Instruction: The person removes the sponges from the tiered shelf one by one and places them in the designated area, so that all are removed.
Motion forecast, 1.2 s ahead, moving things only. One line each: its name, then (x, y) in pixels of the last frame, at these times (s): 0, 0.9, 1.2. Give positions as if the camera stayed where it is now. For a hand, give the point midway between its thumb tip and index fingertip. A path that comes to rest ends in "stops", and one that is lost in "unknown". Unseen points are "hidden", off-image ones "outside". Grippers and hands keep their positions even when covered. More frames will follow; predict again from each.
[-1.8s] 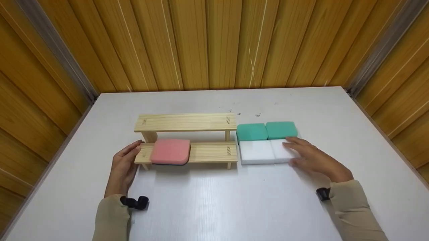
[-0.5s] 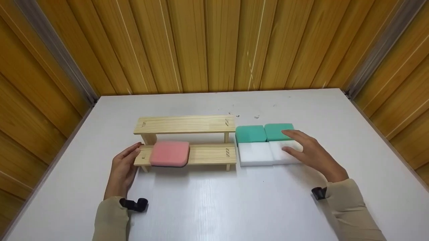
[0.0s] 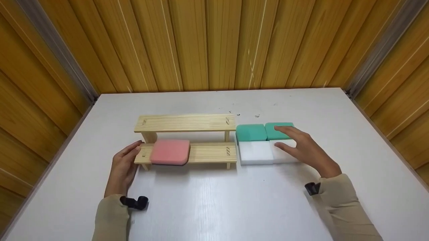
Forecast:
right hand: (278, 139) (262, 135) (252, 136)

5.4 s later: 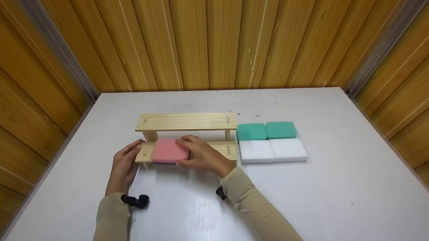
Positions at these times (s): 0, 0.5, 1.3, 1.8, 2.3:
pink sponge with dark underside: (171, 151) (172, 151) (176, 152) (182, 153) (189, 154)
right hand: (180, 155) (181, 155) (186, 156) (192, 157) (199, 157)

